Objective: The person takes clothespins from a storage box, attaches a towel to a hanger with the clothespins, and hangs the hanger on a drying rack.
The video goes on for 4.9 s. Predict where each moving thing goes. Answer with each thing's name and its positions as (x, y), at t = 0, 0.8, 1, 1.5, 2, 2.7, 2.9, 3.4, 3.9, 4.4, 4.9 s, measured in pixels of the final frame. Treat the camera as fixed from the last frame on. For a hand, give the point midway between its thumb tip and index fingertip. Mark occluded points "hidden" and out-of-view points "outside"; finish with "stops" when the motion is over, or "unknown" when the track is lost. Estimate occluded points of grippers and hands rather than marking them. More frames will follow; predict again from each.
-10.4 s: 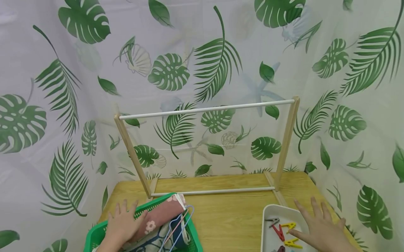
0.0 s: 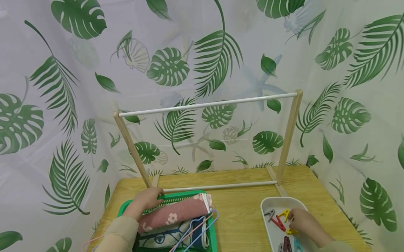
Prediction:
yellow clothespin: (291, 231) (288, 231) (288, 231) (289, 231) (287, 230) (287, 227) (286, 227) (286, 227) (282, 221) (270, 208) (259, 202)
left hand: (173, 193) (173, 193) (173, 193) (173, 193) (173, 193) (172, 193) (171, 194) (165, 197) (158, 201) (156, 201) (150, 208)
right hand: (288, 216) (288, 219) (289, 218) (291, 221) (288, 222) (288, 221) (288, 221) (287, 221) (282, 214) (270, 202) (261, 197)

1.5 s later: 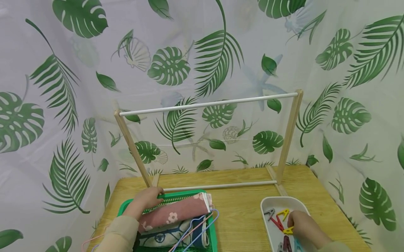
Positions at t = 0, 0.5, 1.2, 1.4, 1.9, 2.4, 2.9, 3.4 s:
yellow clothespin: (288, 230) (287, 229) (287, 227) (286, 226) (286, 227) (282, 220) (270, 207) (259, 202)
left hand: (173, 192) (173, 192) (172, 193) (171, 193) (165, 196) (158, 200) (157, 201) (150, 208)
right hand: (290, 221) (288, 221) (288, 220) (288, 221) (287, 221) (282, 214) (270, 202) (261, 197)

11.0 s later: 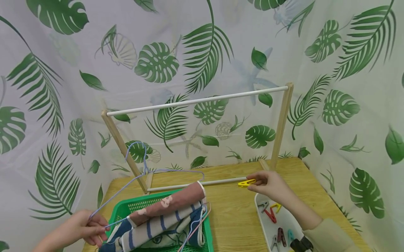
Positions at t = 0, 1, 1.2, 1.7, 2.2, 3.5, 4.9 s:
yellow clothespin: (246, 183) (250, 181) (250, 180) (250, 175) (255, 164) (258, 147) (259, 146)
blue wire hanger: (148, 184) (143, 148) (136, 134) (143, 126) (156, 122) (178, 130) (187, 136)
pink floral towel: (168, 204) (171, 183) (172, 171) (176, 164) (187, 162) (209, 170) (210, 177)
left hand: (122, 222) (117, 189) (116, 181) (120, 170) (129, 162) (153, 167) (156, 166)
right hand: (249, 178) (253, 177) (253, 176) (252, 171) (258, 160) (261, 145) (261, 143)

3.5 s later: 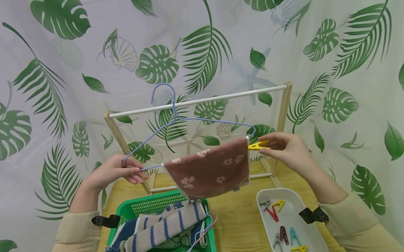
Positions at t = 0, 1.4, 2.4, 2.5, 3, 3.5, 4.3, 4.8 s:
yellow clothespin: (258, 146) (258, 144) (262, 154) (262, 156) (259, 157) (258, 158) (261, 152) (261, 153)
blue wire hanger: (179, 130) (188, 136) (195, 141) (196, 141) (195, 141) (197, 142) stops
pink floral towel: (210, 169) (211, 176) (215, 182) (215, 183) (214, 182) (214, 185) (219, 181) (220, 183)
left hand: (155, 167) (158, 166) (160, 164) (160, 164) (159, 163) (159, 163) (167, 172) (169, 170)
right hand: (261, 144) (261, 142) (266, 152) (266, 153) (262, 155) (258, 155) (260, 152) (262, 152)

